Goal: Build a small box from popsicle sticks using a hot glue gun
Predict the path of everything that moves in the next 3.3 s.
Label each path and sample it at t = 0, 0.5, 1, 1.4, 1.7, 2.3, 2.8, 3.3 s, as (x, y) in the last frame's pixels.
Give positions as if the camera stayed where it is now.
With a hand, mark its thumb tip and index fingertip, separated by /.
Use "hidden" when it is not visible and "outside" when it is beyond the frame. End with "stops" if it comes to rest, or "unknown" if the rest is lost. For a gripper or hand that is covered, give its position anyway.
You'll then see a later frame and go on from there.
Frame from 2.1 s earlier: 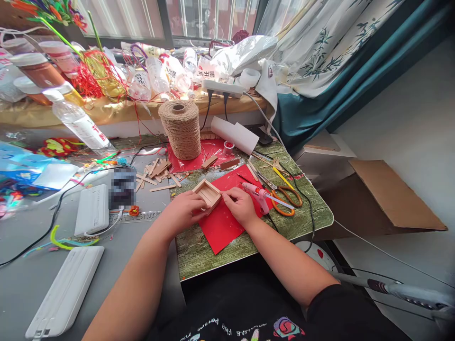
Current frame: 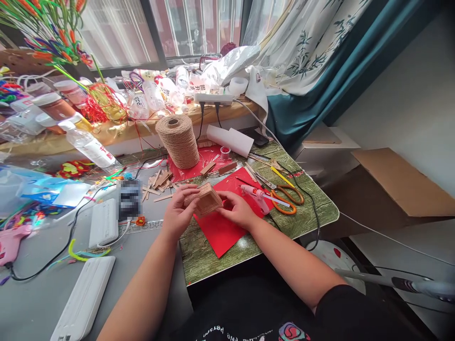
small popsicle stick box: (208, 201) (211, 208) (211, 211) (214, 202) (213, 192) (201, 201) (205, 203) (210, 205)
left hand: (199, 198)/(199, 192) (212, 219)/(210, 201) (213, 219)/(213, 204) (208, 208)/(200, 189) (201, 197)/(200, 188) (186, 201)/(189, 186) (196, 201)/(196, 190) (202, 201)/(205, 186)
right hand: (216, 211)/(214, 193) (214, 211)/(212, 199) (214, 218)/(212, 198) (222, 207)/(222, 194) (226, 197)/(226, 187) (216, 196)/(209, 188) (220, 195)/(211, 194) (226, 185)/(214, 192)

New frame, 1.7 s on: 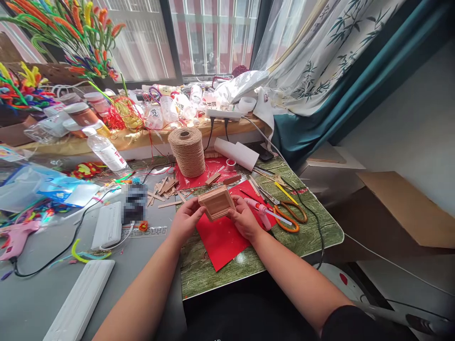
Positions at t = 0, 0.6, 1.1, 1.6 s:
small popsicle stick box: (217, 203) (206, 212) (209, 214) (214, 216)
left hand: (205, 208)/(205, 198) (191, 210)/(195, 196) (200, 210)/(201, 199) (206, 212)/(210, 197)
right hand: (229, 210)/(230, 199) (221, 208)/(214, 199) (224, 207)/(215, 205) (230, 197)/(218, 203)

